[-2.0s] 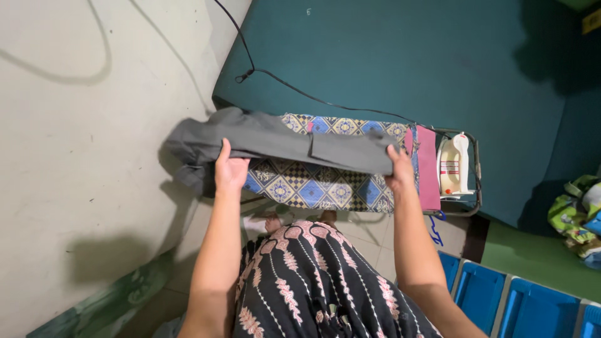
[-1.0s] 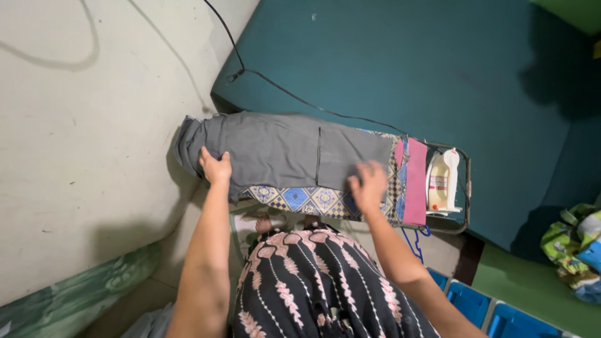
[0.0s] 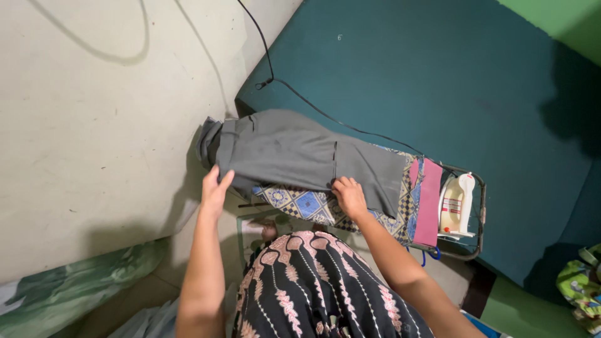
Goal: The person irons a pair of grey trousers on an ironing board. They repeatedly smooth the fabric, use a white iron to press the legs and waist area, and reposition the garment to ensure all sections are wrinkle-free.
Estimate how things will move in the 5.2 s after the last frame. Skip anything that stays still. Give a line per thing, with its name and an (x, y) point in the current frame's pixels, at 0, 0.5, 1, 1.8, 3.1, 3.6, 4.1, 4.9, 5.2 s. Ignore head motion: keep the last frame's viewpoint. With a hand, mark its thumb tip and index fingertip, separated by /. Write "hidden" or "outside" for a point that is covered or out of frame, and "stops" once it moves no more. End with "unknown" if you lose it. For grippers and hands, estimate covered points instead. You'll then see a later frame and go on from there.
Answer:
grey trousers: (296, 158) (296, 163) (294, 165) (294, 165) (323, 157) (323, 157) (323, 157) (324, 184) (323, 173)
white iron: (456, 206) (456, 206) (456, 206) (456, 206) (509, 197) (496, 187) (367, 187) (367, 158) (379, 176)
left hand: (232, 175)/(230, 166) (269, 189)/(271, 197) (249, 179)/(252, 177) (260, 204)/(265, 201) (380, 204)/(385, 196) (330, 180)/(334, 172) (271, 182)/(265, 159) (263, 175)/(255, 167) (265, 173)/(261, 169)
right hand: (334, 192)/(335, 189) (330, 205)/(330, 201) (371, 190)/(395, 183) (401, 184)/(405, 183) (432, 204)/(440, 202) (397, 204)/(395, 196) (334, 198)/(337, 195) (336, 173)/(336, 168) (352, 193)/(353, 188)

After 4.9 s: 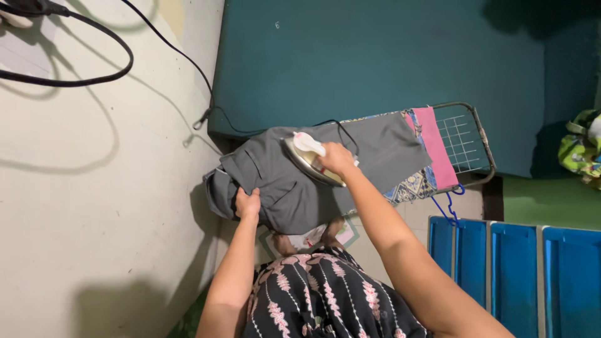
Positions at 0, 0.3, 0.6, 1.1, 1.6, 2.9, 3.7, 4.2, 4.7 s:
grey trousers: (305, 183) (301, 172) (302, 178) (299, 173) (301, 181) (296, 178) (309, 171) (298, 172) (291, 176)
white iron: (316, 158) (340, 171) (308, 149) (339, 168) (300, 147) (320, 176) (347, 184) (329, 155) (315, 176)
left hand: (258, 189)/(248, 185) (260, 186)/(255, 184) (258, 185)/(254, 184) (257, 188)/(255, 187) (257, 190)/(257, 186) (252, 190)/(247, 186) (250, 188)/(245, 184) (247, 188)/(239, 183) (246, 184)/(235, 182)
right hand: (319, 159)/(318, 153) (343, 169)/(342, 164) (312, 149)/(310, 144) (340, 169)/(340, 164) (305, 148)/(302, 141) (312, 173)/(317, 173) (344, 183)/(349, 183) (327, 151)/(328, 152) (310, 171)/(314, 171)

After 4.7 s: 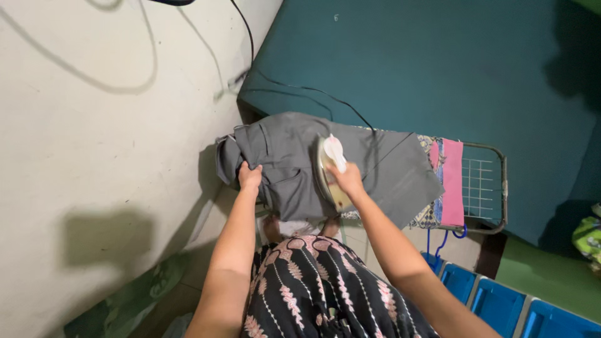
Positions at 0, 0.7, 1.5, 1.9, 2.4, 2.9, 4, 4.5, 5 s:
grey trousers: (308, 167) (307, 165) (307, 165) (307, 165) (307, 165) (320, 161) (319, 164) (312, 161) (295, 113)
white iron: (334, 172) (361, 188) (510, 189) (506, 182) (516, 177) stops
left hand: (261, 164)/(250, 159) (258, 168)/(234, 156) (399, 191)/(405, 182) (404, 195)/(410, 187) (364, 198)/(361, 186) (306, 207)/(321, 194) (245, 115)/(244, 126) (258, 111)/(256, 113) (255, 74)/(251, 77)
right hand: (328, 167)/(331, 169) (344, 190)/(347, 190) (467, 188)/(471, 185) (461, 183)/(462, 180) (396, 198)/(401, 181) (385, 209)/(384, 190) (421, 164)/(432, 156) (356, 149)/(363, 118) (352, 96)/(348, 98)

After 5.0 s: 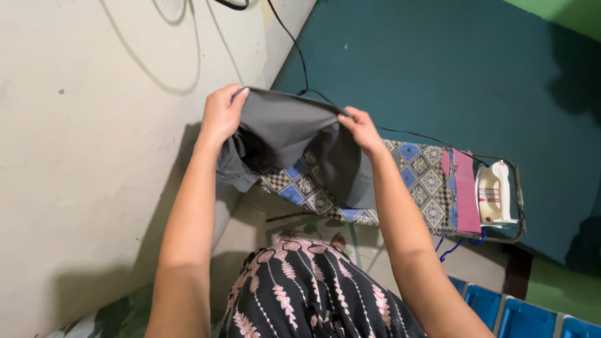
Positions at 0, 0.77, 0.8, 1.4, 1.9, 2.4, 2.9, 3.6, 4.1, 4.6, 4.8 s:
grey trousers: (286, 131) (269, 151) (269, 152) (255, 161) (272, 181) (288, 162) (300, 156) (238, 162) (244, 184) (278, 160) (304, 171)
left hand: (247, 91)/(244, 94) (209, 146)/(209, 138) (204, 146)/(207, 139) (185, 146)/(183, 138) (279, 134)/(284, 127) (240, 184)/(228, 179) (285, 170)/(280, 165) (170, 147)/(189, 133) (197, 138)/(207, 132) (246, 143)/(238, 119) (231, 146)/(231, 123)
right hand: (338, 117)/(334, 119) (336, 133)/(339, 131) (337, 131)/(340, 129) (341, 134)/(348, 133) (280, 169)/(279, 131) (316, 146)/(307, 135) (322, 129)/(312, 120) (288, 170)/(288, 154) (274, 200)/(271, 181) (330, 171)/(328, 171) (409, 171)/(408, 160)

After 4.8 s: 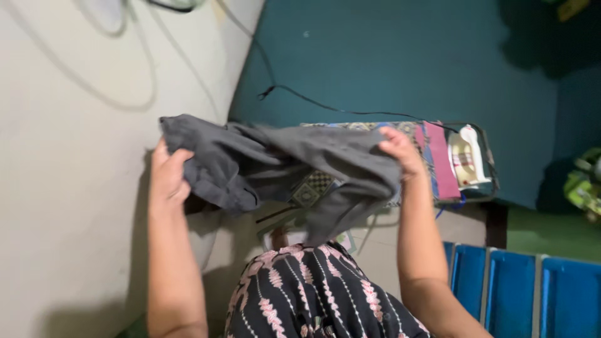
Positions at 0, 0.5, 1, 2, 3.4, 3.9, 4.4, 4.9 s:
grey trousers: (277, 164) (298, 152) (285, 146) (284, 158) (275, 173) (288, 167) (298, 161) (303, 163)
left hand: (191, 154)/(187, 129) (260, 145)/(230, 123) (280, 174)/(279, 166) (188, 141)/(191, 140) (254, 185)/(253, 185) (260, 155)/(256, 139) (275, 153)/(270, 149) (281, 156)/(276, 147)
right hand: (382, 145)/(379, 134) (361, 159)/(375, 143) (369, 161)/(371, 154) (381, 173)/(377, 168) (371, 171)/(371, 153) (407, 150)/(412, 140) (425, 159)/(437, 144) (432, 159)/(444, 146)

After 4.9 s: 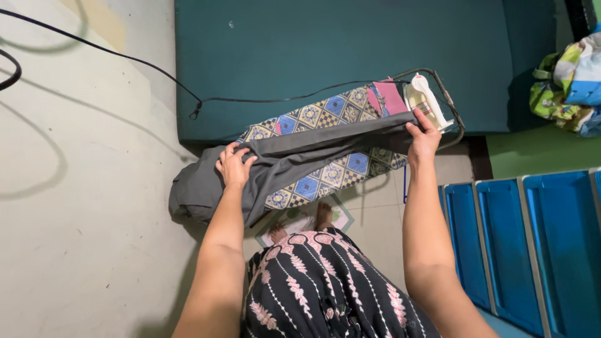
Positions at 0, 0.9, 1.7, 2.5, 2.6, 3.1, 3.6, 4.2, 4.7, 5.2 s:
grey trousers: (277, 161) (284, 163) (287, 159) (275, 173) (274, 172) (289, 165) (309, 164) (278, 162) (298, 177) (278, 164)
left hand: (255, 159)/(248, 151) (251, 167)/(248, 161) (227, 151)/(226, 149) (202, 193)/(201, 185) (192, 189)/(191, 186) (196, 155)/(198, 161) (272, 152)/(268, 159) (240, 173)/(235, 164) (239, 167)/(242, 170) (240, 157)/(234, 160)
right hand: (406, 125)/(416, 109) (409, 132)/(416, 121) (410, 144)/(417, 127) (391, 127)/(394, 125) (393, 129)/(395, 128) (431, 115)/(435, 116) (443, 131)/(448, 132) (394, 118)/(395, 120) (394, 121)/(396, 122) (267, 213)/(275, 208)

